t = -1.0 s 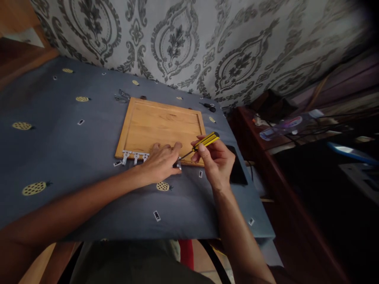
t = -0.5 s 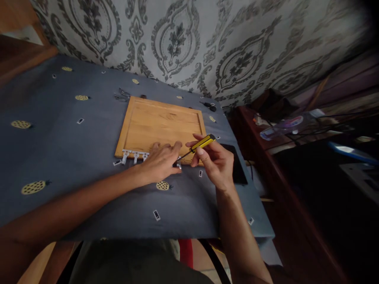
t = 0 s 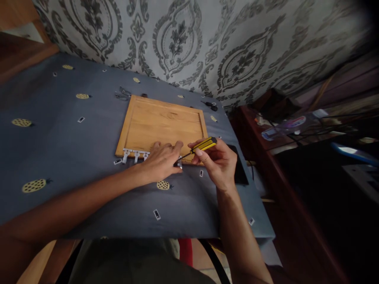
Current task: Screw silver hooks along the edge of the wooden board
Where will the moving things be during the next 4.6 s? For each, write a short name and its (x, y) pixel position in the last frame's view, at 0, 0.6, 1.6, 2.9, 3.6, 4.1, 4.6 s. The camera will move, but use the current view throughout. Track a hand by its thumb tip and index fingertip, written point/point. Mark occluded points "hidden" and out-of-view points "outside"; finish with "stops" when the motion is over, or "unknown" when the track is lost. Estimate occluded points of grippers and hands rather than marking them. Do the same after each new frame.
right hand: (194, 149)/(196, 146) (187, 154)/(188, 149) (189, 152)/(195, 147) (198, 150)/(201, 141) (201, 149)/(201, 140) (199, 148)/(203, 147) (207, 143)/(210, 144)

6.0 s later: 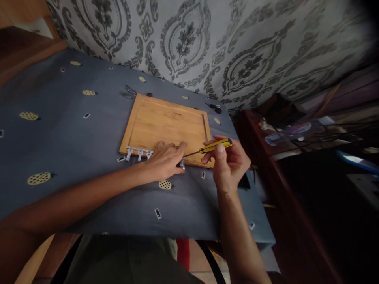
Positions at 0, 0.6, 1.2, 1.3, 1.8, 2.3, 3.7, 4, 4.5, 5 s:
right hand: (217, 143)/(213, 139) (213, 144)/(211, 138) (207, 146)/(209, 139) (206, 147)/(209, 145) (204, 148)/(208, 146) (205, 147)/(213, 148) (201, 151)/(209, 149) (203, 151)/(208, 145) (200, 152)/(207, 150) (201, 150)/(209, 150)

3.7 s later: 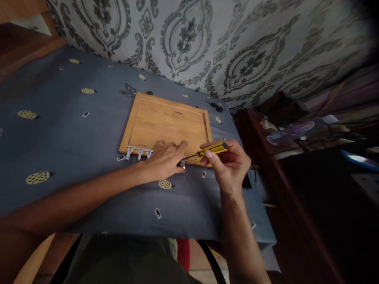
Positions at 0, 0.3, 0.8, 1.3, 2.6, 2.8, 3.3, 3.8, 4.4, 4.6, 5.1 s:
right hand: (202, 150)/(210, 149) (204, 150)/(209, 144) (201, 151)/(208, 149) (202, 149)/(210, 149) (211, 144)/(219, 146) (208, 145)/(216, 145) (207, 146)/(207, 139) (206, 148)/(212, 148) (217, 147)/(222, 149) (213, 146)/(218, 148) (207, 147)/(213, 148)

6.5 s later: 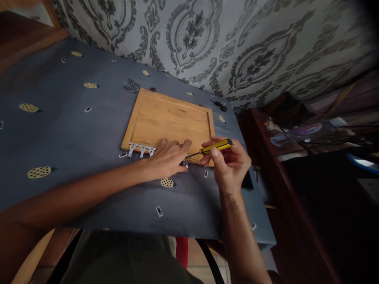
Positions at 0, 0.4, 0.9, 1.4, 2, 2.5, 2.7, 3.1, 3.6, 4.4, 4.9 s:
yellow and black screwdriver: (210, 149) (210, 150) (219, 148) (215, 147) (213, 148) (211, 147) (212, 148) (211, 147) (211, 147) (207, 140) (208, 141)
right hand: (209, 147)/(211, 142) (208, 147)/(211, 148) (222, 144)/(224, 147) (215, 144)/(216, 146) (208, 146)/(210, 144) (212, 146)/(210, 138) (209, 146)/(214, 147) (211, 146)/(212, 137) (209, 147)/(211, 144) (203, 137)/(205, 132) (201, 137)/(206, 140)

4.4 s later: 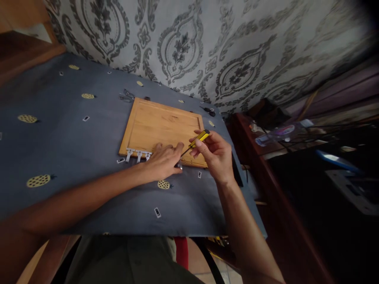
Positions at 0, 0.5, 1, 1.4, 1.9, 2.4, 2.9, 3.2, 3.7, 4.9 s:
yellow and black screwdriver: (197, 143) (198, 144) (199, 144) (200, 145) (204, 146) (204, 147) (201, 147) stops
right hand: (193, 141)/(195, 137) (192, 141)/(196, 143) (195, 142)/(196, 141) (195, 142)/(198, 144) (201, 142)/(204, 142) (202, 143)/(203, 144) (198, 145)/(199, 145) (198, 145)/(196, 140) (194, 147)/(198, 148) (195, 146)/(198, 147)

